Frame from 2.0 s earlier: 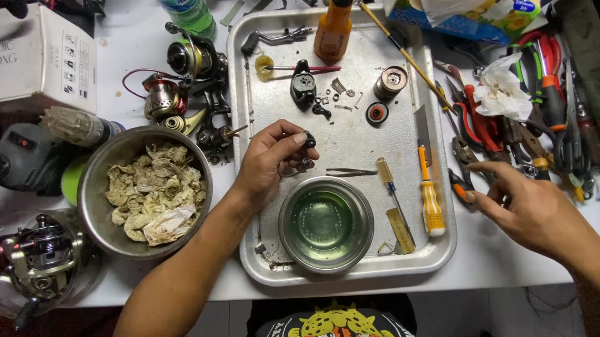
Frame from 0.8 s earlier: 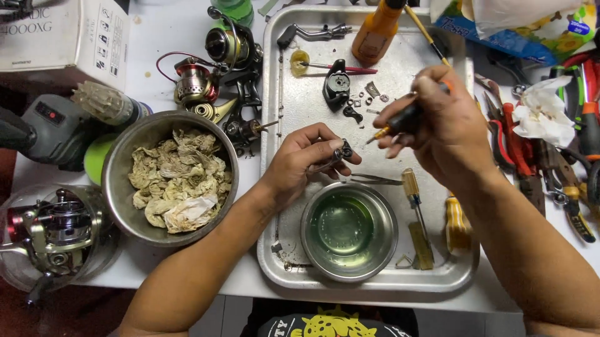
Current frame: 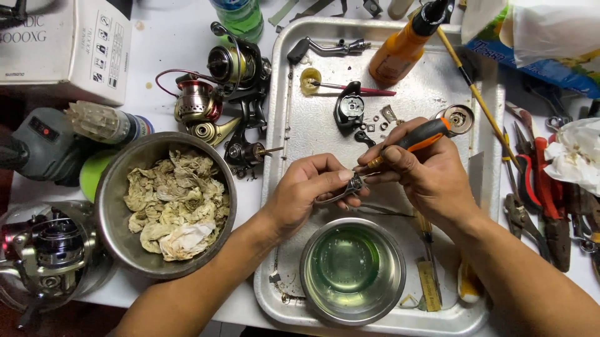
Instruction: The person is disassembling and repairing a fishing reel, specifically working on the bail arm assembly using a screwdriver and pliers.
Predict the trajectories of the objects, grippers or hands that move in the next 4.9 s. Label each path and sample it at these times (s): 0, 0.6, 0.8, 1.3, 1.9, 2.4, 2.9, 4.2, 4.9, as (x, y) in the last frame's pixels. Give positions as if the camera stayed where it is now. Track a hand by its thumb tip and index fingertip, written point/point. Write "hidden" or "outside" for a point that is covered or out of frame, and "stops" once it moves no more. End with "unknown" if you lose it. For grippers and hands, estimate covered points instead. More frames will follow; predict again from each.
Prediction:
black and orange screwdriver: (409, 144) (435, 139) (455, 133) (434, 135) (433, 139) (433, 141) (438, 139) (445, 143) (442, 146)
curved wire bail arm assembly: (345, 190) (371, 178) (377, 172) (365, 171) (366, 169) (364, 171) (364, 168) (365, 171) (365, 174)
left hand: (349, 176)/(349, 183) (374, 160)/(373, 162) (383, 155)/(380, 158) (372, 155)/(369, 158) (369, 150)/(366, 155) (370, 152)/(365, 155) (370, 147)/(367, 150) (374, 147)/(370, 152) (376, 150)/(371, 155)
right hand: (390, 151)/(386, 145) (419, 137)/(404, 139) (447, 131)/(415, 130) (409, 136)/(401, 134) (403, 142)/(399, 137) (400, 146)/(398, 138) (409, 140)/(403, 135) (413, 144)/(406, 139) (405, 148)/(403, 140)

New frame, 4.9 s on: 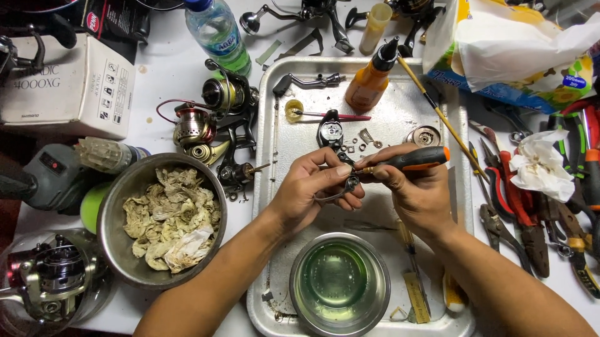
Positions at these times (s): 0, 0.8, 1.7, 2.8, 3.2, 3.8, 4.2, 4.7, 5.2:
right hand: (372, 166)/(371, 158) (376, 164)/(372, 159) (368, 167)/(370, 159) (369, 169)/(368, 162) (370, 170)/(369, 166) (382, 162)/(383, 161) stops

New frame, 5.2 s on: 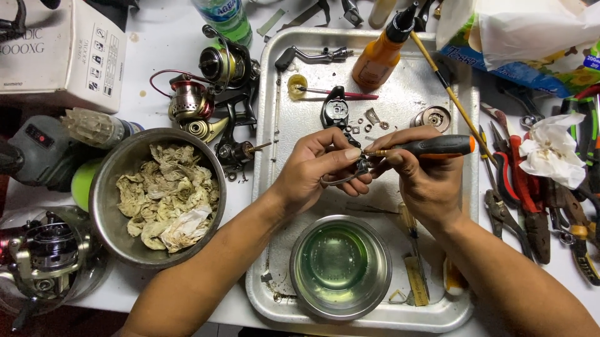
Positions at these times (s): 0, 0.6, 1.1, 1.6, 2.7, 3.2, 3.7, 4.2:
curved wire bail arm assembly: (352, 174) (352, 179) (353, 177) (354, 173) (359, 180) (357, 185) (348, 195) (346, 198)
left hand: (357, 152)/(354, 158) (356, 154)/(353, 159) (357, 153)/(354, 158) (359, 153)/(356, 158) (357, 154)/(354, 159) (361, 154)/(359, 159) (364, 160)/(365, 161) (363, 167)/(364, 168)
right hand: (392, 148)/(391, 144) (379, 152)/(383, 148) (385, 151)/(386, 148) (391, 149)/(389, 146) (386, 148)/(386, 146) (397, 144)/(390, 145) (404, 144)/(395, 148) (380, 161)/(380, 165)

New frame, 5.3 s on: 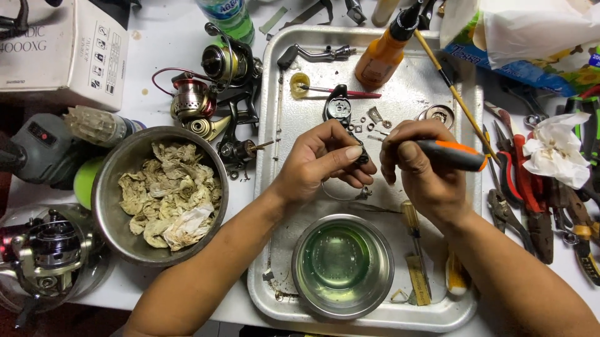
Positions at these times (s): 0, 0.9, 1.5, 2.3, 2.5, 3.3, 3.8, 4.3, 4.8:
black and orange screwdriver: (437, 152) (438, 159) (446, 155) (430, 159) (428, 160) (429, 161) (432, 160) (437, 143) (433, 145)
curved wire bail arm assembly: (345, 183) (374, 151) (377, 166) (345, 183) (351, 167) (377, 149) (375, 152) (353, 173) (354, 172)
left hand: (359, 150)/(360, 148) (337, 131)/(372, 138) (348, 143)/(374, 147) (357, 154)/(362, 135) (359, 145)/(359, 129) (346, 139)/(363, 125) (353, 148)/(364, 119) (349, 138)/(360, 132) (358, 146)/(365, 144)
right hand: (407, 149)/(393, 140) (426, 147)/(407, 140) (436, 145)/(412, 131) (424, 159)/(411, 146) (416, 155)/(407, 142) (396, 149)/(397, 138) (407, 161)/(407, 137) (412, 147)/(403, 128) (405, 148)/(394, 142)

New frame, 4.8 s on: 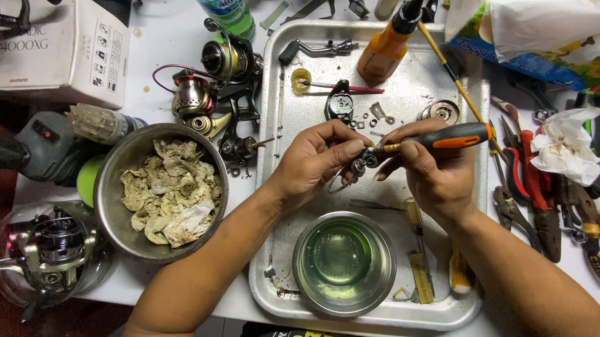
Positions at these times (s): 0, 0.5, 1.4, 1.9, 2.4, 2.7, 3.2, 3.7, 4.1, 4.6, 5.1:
black and orange screwdriver: (436, 141) (433, 143) (427, 148) (425, 149) (423, 147) (421, 145) (417, 145) (428, 138) (431, 141) (423, 150) (427, 152)
curved wire bail arm assembly: (354, 168) (357, 170) (363, 172) (361, 169) (359, 167) (360, 167) (363, 177) (360, 178) (350, 190) (348, 191) (349, 184)
left hand: (359, 142)/(366, 140) (358, 145)/(363, 144) (359, 146)/(360, 147) stops
right hand: (407, 145)/(396, 138) (398, 145)/(393, 139) (386, 148)/(384, 142) (383, 151)/(381, 146) (381, 152)/(379, 150) (380, 151)/(377, 148) (376, 151)/(372, 153) (402, 141)/(388, 143) (401, 147)/(391, 144) (380, 156)/(376, 153) (397, 153)/(384, 148)

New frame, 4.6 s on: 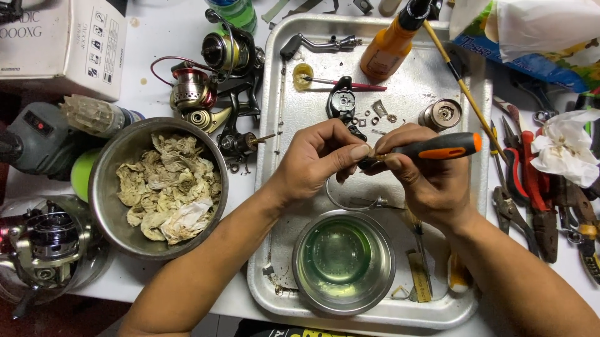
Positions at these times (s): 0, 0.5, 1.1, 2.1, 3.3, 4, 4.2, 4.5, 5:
curved wire bail arm assembly: (351, 189) (352, 183) (357, 172) (359, 172) (360, 169) (361, 177) (359, 178) (356, 184) (355, 188)
right hand: (385, 155)/(381, 152) (402, 152)/(389, 147) (393, 155)/(386, 148) (398, 153)/(391, 145) (391, 153)/(385, 149) (403, 147)/(392, 140) (402, 148)/(391, 142) (398, 152)/(389, 146) (404, 153)/(392, 144)

